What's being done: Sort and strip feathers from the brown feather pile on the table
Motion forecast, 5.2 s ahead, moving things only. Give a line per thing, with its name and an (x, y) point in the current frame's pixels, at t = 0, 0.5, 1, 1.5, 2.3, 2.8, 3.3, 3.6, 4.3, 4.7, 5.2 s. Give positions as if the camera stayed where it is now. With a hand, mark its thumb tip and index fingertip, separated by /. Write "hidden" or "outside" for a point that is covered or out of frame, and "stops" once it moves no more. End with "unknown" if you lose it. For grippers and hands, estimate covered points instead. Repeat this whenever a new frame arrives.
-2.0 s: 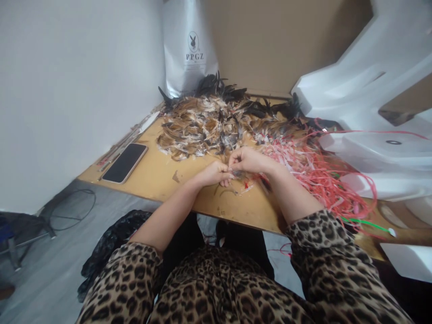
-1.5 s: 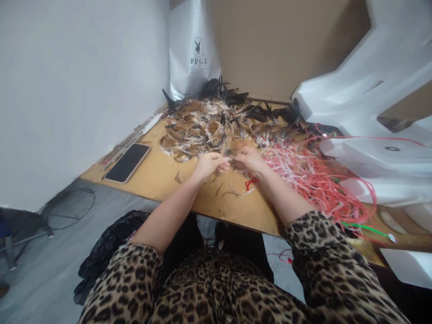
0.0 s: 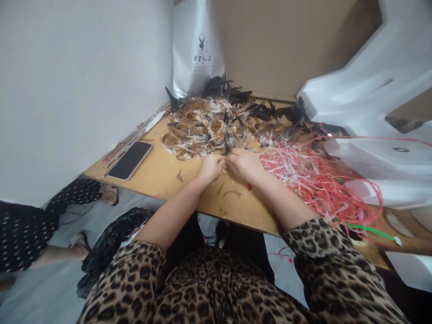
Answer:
small bunch of brown feathers: (228, 149) (246, 161) (229, 150) (228, 147) (227, 144) (227, 145) (226, 143) (228, 140) (230, 142) stops
left hand: (225, 162)/(227, 167) (238, 166)/(234, 171) (228, 155)/(227, 155) (227, 153)/(227, 155) (227, 152)/(227, 153) (228, 152)/(228, 155) stops
right hand: (228, 162)/(231, 165) (239, 161)/(237, 161) (229, 158)/(231, 160) (233, 154)/(231, 156) (232, 154)/(230, 153) (230, 155)/(230, 157) (232, 154)/(230, 156) (231, 154)/(229, 155) (230, 153)/(230, 154) (229, 153)/(229, 153) (235, 150)/(236, 146)

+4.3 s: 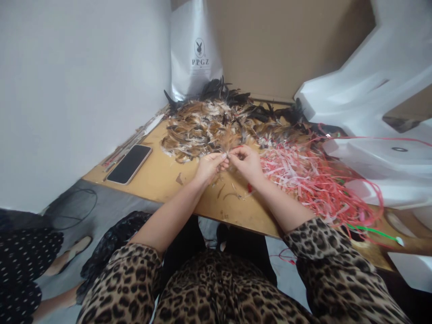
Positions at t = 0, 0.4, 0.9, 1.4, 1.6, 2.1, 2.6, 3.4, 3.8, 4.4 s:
small bunch of brown feathers: (229, 145) (229, 147) (231, 146) (235, 151) (234, 150) (231, 149) (228, 151) (237, 165) (232, 150) (244, 161)
left hand: (228, 155)/(227, 159) (227, 155)/(227, 157) (228, 155)/(227, 160) (233, 162)/(231, 168) (233, 160)/(230, 165) (229, 155)/(228, 160) (228, 155)/(226, 162) (237, 174)/(234, 179) (229, 157)/(228, 160) (237, 173)/(230, 179)
right hand: (230, 155)/(230, 157) (228, 155)/(229, 156) (234, 153)/(236, 148) (230, 164)/(233, 166) (230, 161)/(232, 163) (231, 156)/(232, 158) (229, 160)/(229, 162) (235, 161)/(235, 164) (232, 160)/(233, 162) (239, 169)/(235, 167)

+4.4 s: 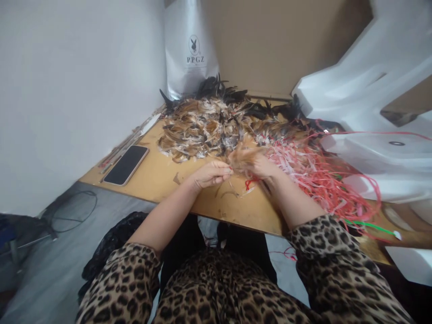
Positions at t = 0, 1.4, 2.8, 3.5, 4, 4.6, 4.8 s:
small bunch of brown feathers: (240, 158) (231, 145) (228, 150) (228, 157) (230, 163) stops
left hand: (233, 171)/(227, 177) (229, 164)/(227, 166) (228, 158)/(227, 157) (228, 159)/(225, 158) (231, 164)/(226, 161) (231, 167)/(230, 165) (230, 166)/(229, 165)
right hand: (235, 167)/(232, 164) (230, 155)/(235, 157) (227, 157)/(231, 157) (226, 160)/(228, 160) (230, 164)/(234, 167) stops

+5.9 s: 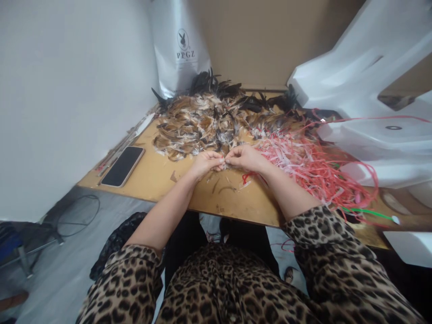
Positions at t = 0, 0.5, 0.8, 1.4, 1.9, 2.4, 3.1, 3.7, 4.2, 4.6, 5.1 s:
small bunch of brown feathers: (224, 158) (224, 158) (223, 158) (224, 158) (222, 157) (222, 157) (224, 155) (225, 150) (221, 149) (220, 145) (223, 147)
left hand: (226, 161)/(223, 160) (224, 159)/(220, 159) (224, 161)/(220, 159) (226, 163)/(221, 158) (221, 162)/(220, 157) (220, 160)/(221, 156) stops
right hand: (226, 161)/(225, 163) (228, 161)/(227, 162) (227, 165)/(226, 165) (226, 161)/(223, 161) (223, 161)/(223, 164) (222, 161)/(222, 163) (231, 158)/(230, 157) (231, 152)/(230, 153) (225, 157)/(222, 156) (224, 151)/(225, 153) (220, 153)/(221, 155)

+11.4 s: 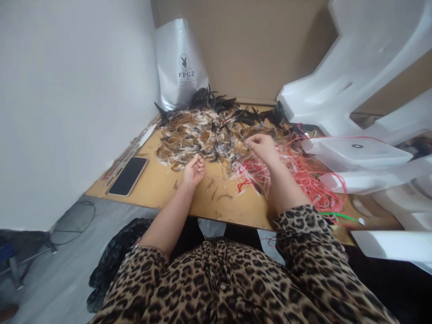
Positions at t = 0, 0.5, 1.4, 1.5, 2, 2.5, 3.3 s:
dark brown feather: (242, 141) (225, 153) (216, 155) (213, 157) (215, 152) (215, 156) (213, 160)
left hand: (198, 156)/(200, 158) (201, 156)/(202, 159) (207, 158)/(213, 164) (208, 159)/(213, 165) (212, 161)/(213, 162) (212, 162)/(213, 160) (217, 166)/(217, 167)
right hand: (249, 143)/(247, 144) (227, 154)/(226, 153) (219, 157)/(216, 156) (218, 159)/(214, 159) (220, 152)/(220, 152) (218, 154)/(217, 155) (214, 160)/(213, 160)

